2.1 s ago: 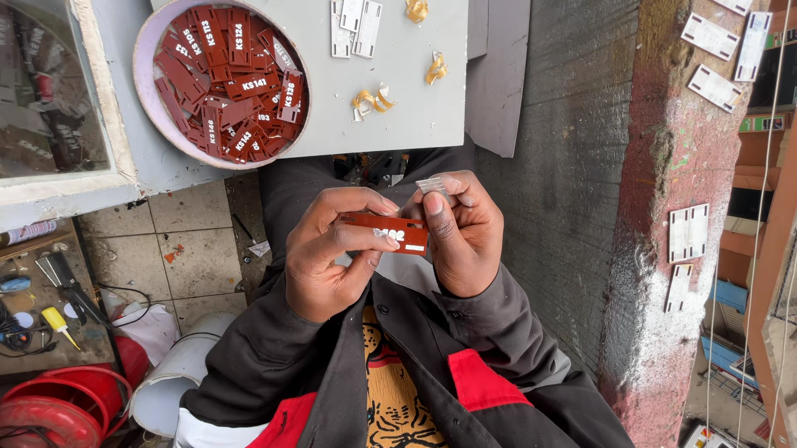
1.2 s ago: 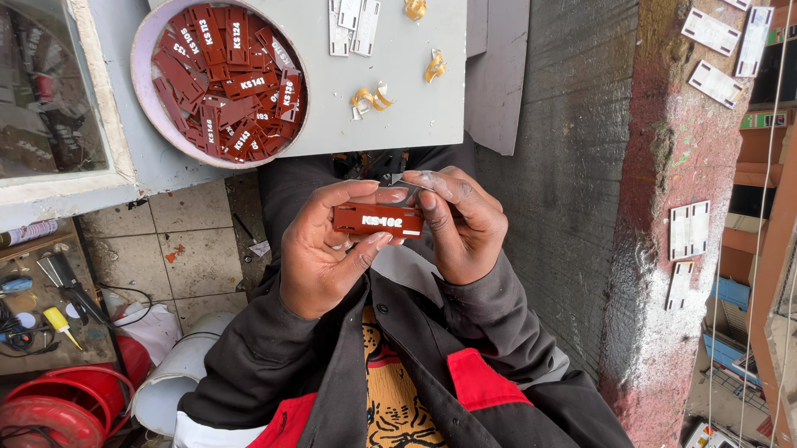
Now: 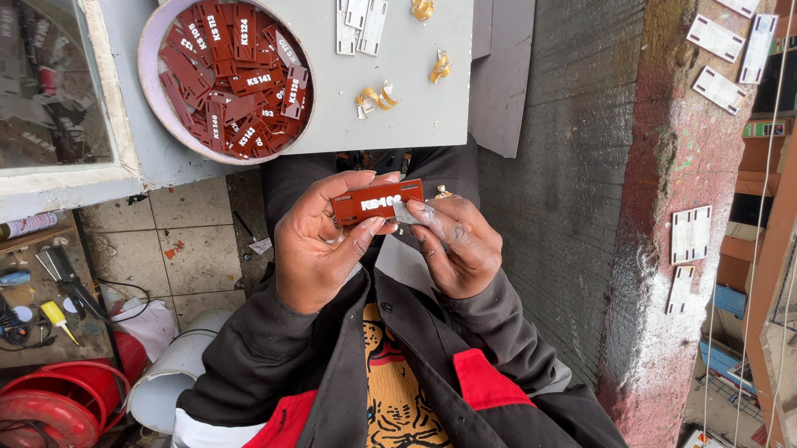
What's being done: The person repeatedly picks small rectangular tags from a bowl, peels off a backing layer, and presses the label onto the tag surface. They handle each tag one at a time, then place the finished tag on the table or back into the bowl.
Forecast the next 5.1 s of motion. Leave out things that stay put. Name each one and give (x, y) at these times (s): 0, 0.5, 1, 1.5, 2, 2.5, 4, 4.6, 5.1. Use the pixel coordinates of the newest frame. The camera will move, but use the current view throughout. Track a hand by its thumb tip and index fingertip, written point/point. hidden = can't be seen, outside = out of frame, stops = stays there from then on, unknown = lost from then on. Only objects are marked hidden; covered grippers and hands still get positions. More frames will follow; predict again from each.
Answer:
red tag marked KS 162: (379, 203) (385, 208) (384, 202) (388, 204) (387, 195) (396, 188) stops
small metal blade: (408, 213) (412, 204) (400, 222) (401, 213) (411, 215) (413, 197) (406, 190) (403, 193) (403, 186)
left hand: (384, 221)/(373, 174) (388, 226)/(381, 184) (383, 221)/(375, 179) (381, 225)/(381, 182) (358, 214)/(375, 170) (366, 205)/(385, 171) (370, 204)/(388, 172) stops
right hand: (416, 225)/(412, 206) (418, 218)/(421, 201) (402, 235)/(402, 215) (409, 225)/(407, 207) (417, 230)/(409, 202) (422, 210)/(416, 188) (423, 193)/(411, 178) (420, 189)/(402, 183) (424, 182)/(407, 170)

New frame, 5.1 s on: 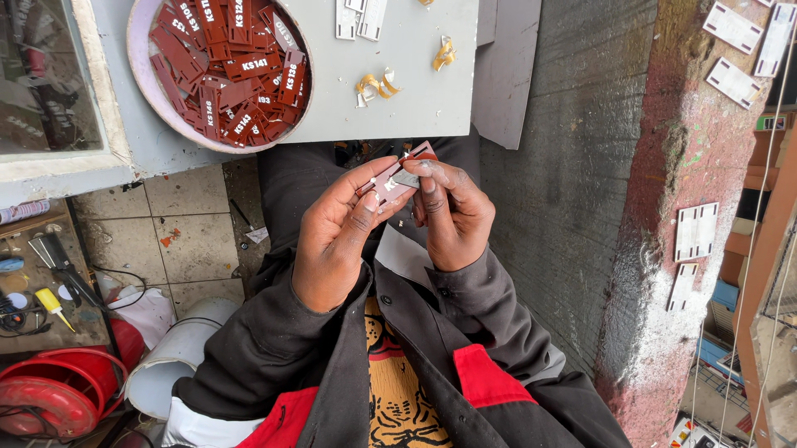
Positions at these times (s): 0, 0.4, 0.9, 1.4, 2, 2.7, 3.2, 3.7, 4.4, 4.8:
red tag marked KS 162: (396, 179) (394, 180) (395, 180) (398, 179) (396, 180) (397, 180) (396, 182) (396, 182) (382, 193) (385, 184)
small metal blade: (407, 179) (404, 183) (434, 165) (433, 168) (429, 174) (426, 174) (427, 175) (428, 176) (424, 179) (410, 194)
left hand: (374, 194)/(393, 159) (371, 194)/(390, 160) (372, 197)/(391, 161) (376, 197)/(395, 162) (374, 199)/(393, 164) (373, 198)/(393, 162) (374, 200)/(395, 163) (373, 201)/(395, 164) (389, 197)/(385, 181) (386, 193)/(386, 171)
right hand: (429, 176)/(412, 163) (420, 176)/(403, 170) (462, 168)/(447, 152) (456, 171)/(442, 155) (450, 175)/(435, 163) (449, 174)/(434, 165) (453, 174)/(436, 163) (453, 174)/(438, 164) (418, 189)/(419, 178) (403, 198)/(426, 190)

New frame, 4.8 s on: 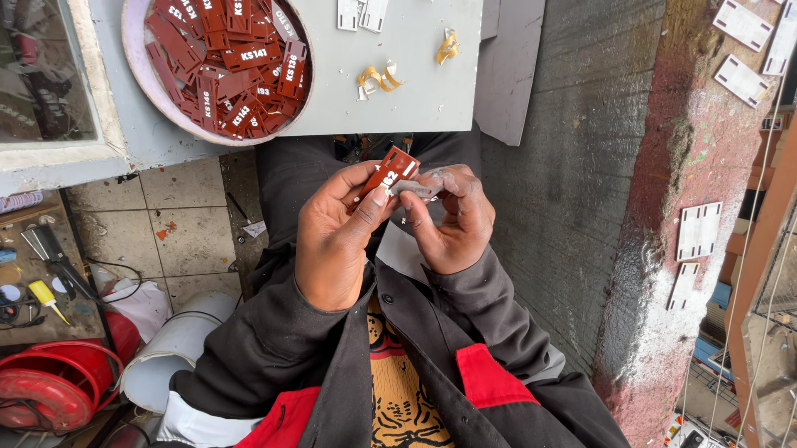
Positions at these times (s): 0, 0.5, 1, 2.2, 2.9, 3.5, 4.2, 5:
right hand: (405, 192)/(429, 184) (412, 190)/(418, 180) (410, 191)/(418, 181) (409, 189)/(415, 175) (405, 184)/(409, 171) (413, 187)/(421, 174) (406, 182)/(410, 169) (388, 187)/(393, 175)

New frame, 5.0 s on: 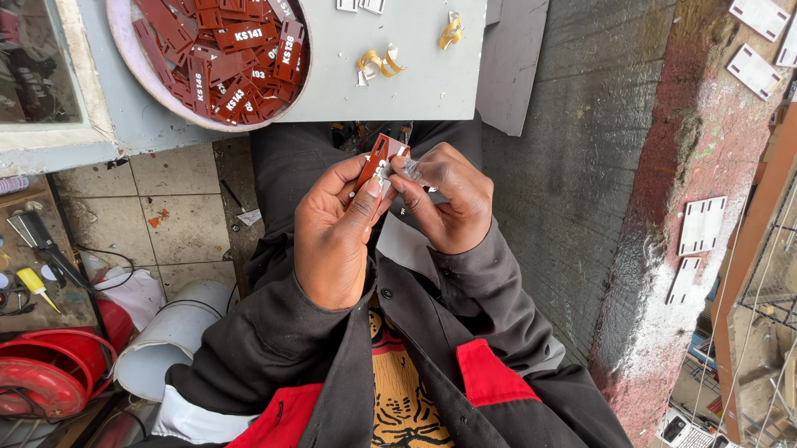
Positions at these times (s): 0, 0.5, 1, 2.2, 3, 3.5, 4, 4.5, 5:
red tag marked KS 162: (381, 167) (385, 169) (387, 172) (385, 171) (389, 170) (390, 169) (389, 171) (388, 172) (370, 155)
small metal blade: (406, 174) (446, 148) (414, 175) (406, 185) (412, 183) (412, 183) (412, 181) (411, 180) (432, 168)
left hand: (380, 179)/(381, 155) (389, 180)/(389, 154) (384, 177)/(387, 152) (380, 176)/(386, 150) (383, 181)/(389, 155) (381, 180)/(389, 154) (384, 180)/(390, 154) (383, 178)/(389, 152) (366, 162)/(373, 146)
right hand: (391, 178)/(396, 165) (455, 156)/(469, 129) (417, 181)/(429, 168) (408, 195)/(404, 185) (411, 192)/(405, 181) (409, 193)/(404, 180) (409, 190)/(404, 178) (407, 191)/(403, 176) (445, 192)/(443, 166)

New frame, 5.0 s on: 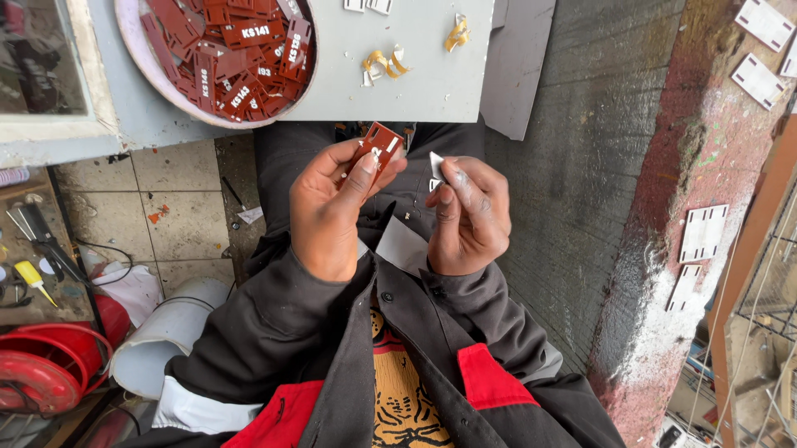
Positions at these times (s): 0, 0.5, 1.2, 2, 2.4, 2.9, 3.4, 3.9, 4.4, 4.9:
red tag marked KS 162: (375, 153) (358, 147) (470, 100) (345, 148) (381, 134) (402, 127) (397, 128) (392, 146) (240, 28) (165, 6)
small metal blade: (437, 167) (414, 176) hidden hidden hidden hidden hidden hidden hidden hidden
left hand: (371, 160)/(378, 144) (345, 135)/(362, 143) (281, 89)/(314, 78) (271, 55)/(286, 36) (366, 119)/(366, 104) (399, 168)/(401, 140) (364, 141)/(357, 109) (390, 156)/(379, 147) (256, 75)/(237, 67) (238, 90)/(238, 91)
right hand: (449, 192)/(449, 165) (426, 166)/(427, 178) (465, 125)/(462, 111) (368, 169)/(362, 159) (400, 154)/(392, 166) (412, 152)/(402, 155) (408, 153)/(401, 162) (382, 162)/(391, 175) (392, 158)/(384, 165) (398, 158)/(392, 161)

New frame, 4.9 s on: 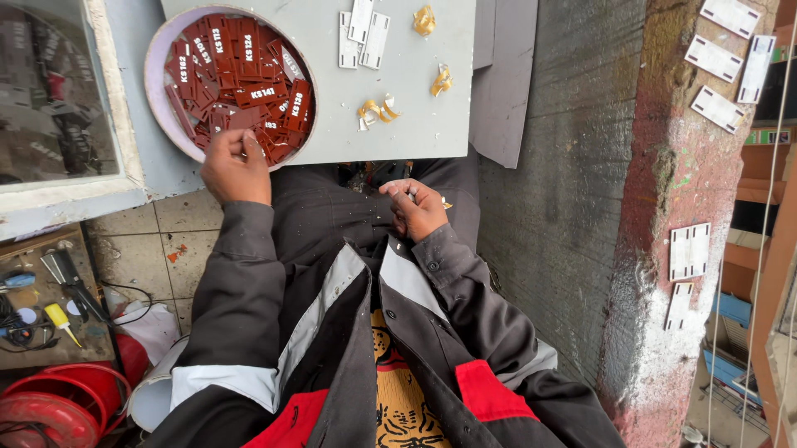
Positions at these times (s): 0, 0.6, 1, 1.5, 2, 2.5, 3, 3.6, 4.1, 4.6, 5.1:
red tag marked KS 162: (183, 70) (183, 70) (196, 74) (180, 75) (176, 78) (198, 79) outside outside outside stops
small metal blade: hidden (399, 190) (397, 186) (386, 191) (382, 195) (385, 197) (386, 197) (392, 191) hidden hidden hidden
white-coated slotted tag: (375, 41) (375, 41) (375, 41) (375, 41) (375, 41) (375, 41) (375, 41) (375, 41) (379, 52) (381, 46) (363, 196)
left hand: (246, 136)/(247, 137) (176, 97)/(175, 88) (181, 92)/(184, 85) (187, 94)/(185, 92) (196, 98)/(184, 85) (207, 95)/(191, 86) (186, 15)/outside outside (296, 217)/(300, 203) (295, 218)/(301, 205) (362, 178)/(375, 174)
right hand: (391, 188)/(386, 191) (398, 187)/(391, 194) (394, 186)/(388, 193) (397, 190)/(393, 193) (403, 189)/(396, 191) (402, 188)/(395, 192) (405, 188)/(396, 190) (412, 184)/(405, 190) (377, 87)/(399, 36) (378, 78)/(405, 23) (395, 211)/(409, 166)

